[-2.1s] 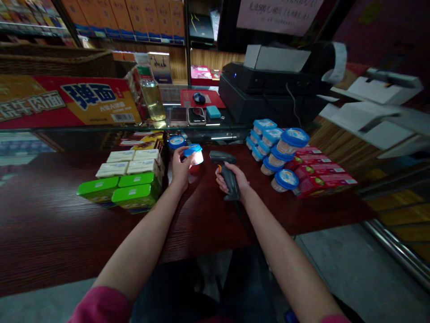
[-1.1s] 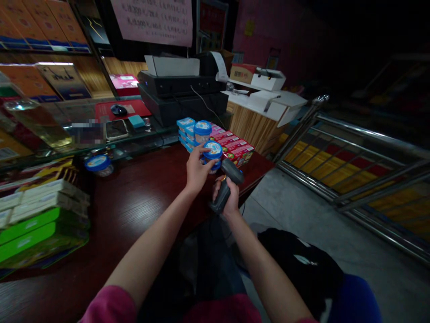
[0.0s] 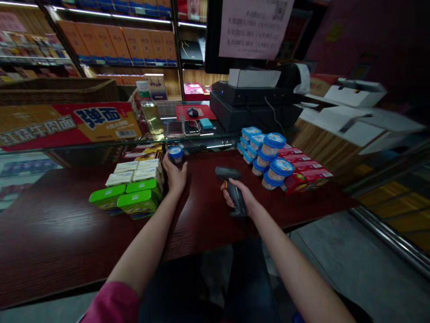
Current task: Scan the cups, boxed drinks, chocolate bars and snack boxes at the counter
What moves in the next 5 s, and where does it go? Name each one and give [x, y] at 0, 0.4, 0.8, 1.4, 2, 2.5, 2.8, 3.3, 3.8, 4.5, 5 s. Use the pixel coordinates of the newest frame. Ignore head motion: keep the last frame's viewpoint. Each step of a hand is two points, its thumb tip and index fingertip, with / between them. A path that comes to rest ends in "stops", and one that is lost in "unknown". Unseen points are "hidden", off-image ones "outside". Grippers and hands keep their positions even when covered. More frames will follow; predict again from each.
dark gray barcode scanner: [232, 188] [213, 169] [214, 168] [216, 168] [260, 195] [296, 209] [297, 210] [264, 205] [187, 214] [200, 210] [237, 205]
blue-lidded snack cup: [176, 153] [184, 155] [187, 156] [191, 157] [219, 158] [291, 154] [289, 156] stops
green snack box: [138, 204] [138, 204] [138, 204] [138, 204] [138, 204] [138, 204] [138, 204] [138, 204] [138, 204] [147, 211] [194, 175]
left hand: [185, 163]/[169, 152] [187, 155]/[174, 152] [186, 152]/[182, 151] [186, 152]/[186, 154] [218, 157]/[214, 150] [301, 156]/[289, 141] [299, 158]/[284, 145] [232, 179]/[230, 166] [135, 218]/[115, 197] [143, 225]/[141, 214] [189, 177]/[192, 176]
right hand: [229, 179]/[223, 189] [209, 158]/[206, 167] [212, 156]/[208, 166] [213, 157]/[209, 167] [259, 188]/[248, 190] [305, 202]/[290, 200] [302, 204]/[289, 202] [263, 199]/[251, 201] [183, 207]/[177, 216] [197, 201]/[190, 211] [235, 193]/[227, 204]

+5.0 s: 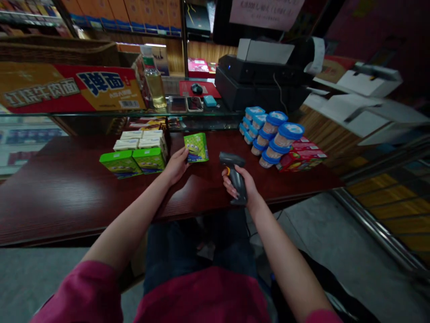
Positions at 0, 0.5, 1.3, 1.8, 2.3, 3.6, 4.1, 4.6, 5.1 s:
dark gray barcode scanner: [234, 174] [234, 174] [250, 162] [248, 164] [250, 161] [206, 164] [216, 159] [226, 156] [229, 156]
green snack box: [196, 147] [198, 150] [224, 140] [233, 124] stops
green snack box: [149, 160] [149, 160] [149, 160] [149, 160] [149, 160] [169, 160] [185, 147] [192, 135] [199, 140]
left hand: [191, 148]/[193, 148] [194, 147]/[196, 147] [219, 146]/[217, 138] [228, 129]/[226, 123] [224, 137]/[222, 130] [168, 175]/[161, 165] [182, 153]/[182, 149] [188, 138]/[191, 136] [197, 146]/[193, 139]
right hand: [233, 163]/[225, 173] [233, 164]/[227, 174] [246, 155]/[238, 163] [245, 155]/[236, 164] [249, 154]/[241, 161] [203, 153]/[198, 163] [214, 148]/[210, 158] [222, 148]/[218, 157] [226, 148]/[220, 156]

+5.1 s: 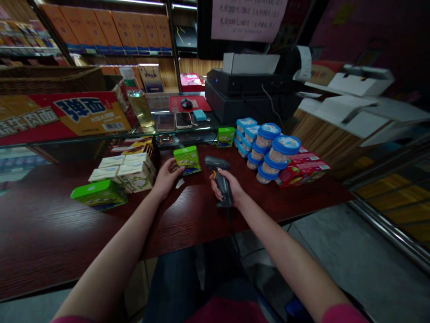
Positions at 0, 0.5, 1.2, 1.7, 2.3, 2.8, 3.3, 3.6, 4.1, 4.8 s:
dark gray barcode scanner: [221, 177] [239, 171] [239, 174] [185, 191] [174, 200] [169, 210] [176, 206] [217, 185] [247, 174] [246, 173]
green snack box: [187, 161] [226, 146] [228, 139] stops
green snack box: [99, 195] [99, 195] [99, 195] [99, 195] [110, 206] [102, 206] [107, 208] [172, 200] [226, 152] [230, 141]
left hand: [186, 167]/[182, 159] [220, 154]/[217, 150] [217, 158]/[214, 151] [101, 206]/[69, 195] [106, 216]/[104, 206] [101, 218]/[103, 203] [109, 219]/[106, 207] [170, 207]/[165, 196] [222, 161]/[216, 155] [227, 152]/[219, 147]
right hand: [217, 168]/[212, 177] [235, 163]/[229, 171] [234, 164]/[230, 172] [179, 182]/[178, 193] [166, 191]/[166, 203] [159, 203]/[161, 215] [166, 199]/[167, 210] [211, 175]/[208, 186] [244, 164]/[239, 171] [245, 163]/[239, 170]

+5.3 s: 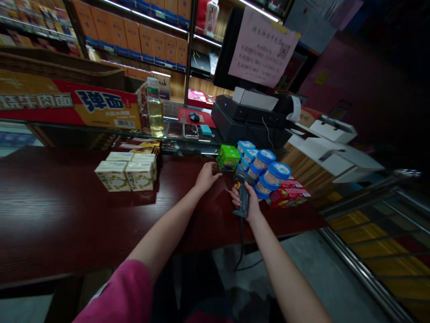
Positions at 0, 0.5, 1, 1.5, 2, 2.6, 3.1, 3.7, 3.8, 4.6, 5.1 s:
dark gray barcode scanner: [243, 191] [199, 190] [202, 185] [216, 181] [215, 180] [206, 188] [217, 182] [241, 193] [245, 200] [244, 199] [218, 192]
white drink carton: [140, 176] [140, 176] [150, 181] [184, 169] [189, 169] [181, 164] [185, 166] [200, 167] [216, 171] [234, 168] [236, 167]
left hand: [220, 175]/[218, 166] [150, 189]/[145, 168] [147, 193]/[148, 179] [185, 173]/[183, 159] [187, 177]/[187, 165] [183, 163]/[177, 162] [183, 168]/[185, 162] [197, 175]/[195, 164] [211, 177]/[210, 166] [229, 173]/[225, 168] [172, 183]/[181, 173]
right hand: [242, 182]/[238, 187] [196, 180]/[193, 190] [200, 175]/[196, 184] [214, 170]/[210, 178] [212, 170]/[208, 178] [201, 180]/[198, 189] [213, 173]/[207, 182] [238, 184]/[231, 191] [242, 190]/[234, 196] [242, 189]/[235, 196] [215, 185]/[211, 192]

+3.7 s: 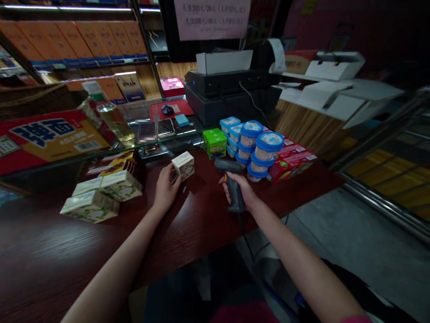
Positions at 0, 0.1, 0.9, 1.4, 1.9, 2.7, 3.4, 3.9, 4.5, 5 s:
dark gray barcode scanner: [232, 182] [238, 189] [237, 188] [205, 190] [183, 180] [189, 174] [186, 182] [183, 185] [199, 166] [214, 172]
white drink carton: [183, 166] [202, 164] [223, 153] stops
white drink carton: [121, 186] [121, 186] [121, 186] [121, 186] [125, 187] [157, 170] [156, 172] [153, 169] [164, 170] [179, 167]
left hand: [182, 176]/[177, 165] [198, 173]/[194, 161] [219, 161]/[213, 157] [154, 195]/[160, 181] [123, 194]/[119, 183] [160, 174]/[147, 159] [157, 169]/[150, 169] [152, 160]/[154, 165] [161, 174]/[164, 168] [180, 176]/[174, 166]
right hand: [226, 173]/[221, 182] [231, 178]/[226, 187] [231, 178]/[227, 186] [199, 183]/[199, 192] [176, 169]/[176, 183] [184, 162]/[182, 176] [176, 175]/[180, 184] [171, 179]/[177, 188] [193, 156]/[189, 168] [209, 163]/[204, 173]

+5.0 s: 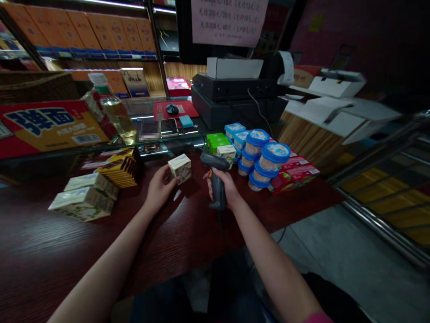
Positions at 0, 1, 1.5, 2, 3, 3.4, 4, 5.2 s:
dark gray barcode scanner: [216, 178] [249, 204] [194, 195] [180, 182] [195, 177] [195, 175] [195, 176] [193, 183]
white drink carton: [180, 169] [230, 163] stops
white drink carton: [81, 204] [81, 204] [81, 204] [114, 193] [161, 177] [168, 169] [165, 167] [165, 162]
left hand: [180, 178]/[174, 168] [224, 172]/[215, 165] [152, 185]/[151, 167] unknown
right hand: [212, 168]/[206, 178] [246, 196]/[238, 202] [187, 186]/[185, 197] [174, 174]/[173, 184] [190, 165]/[187, 177] [191, 164]/[187, 175] [191, 164]/[188, 177] [185, 175]/[185, 185]

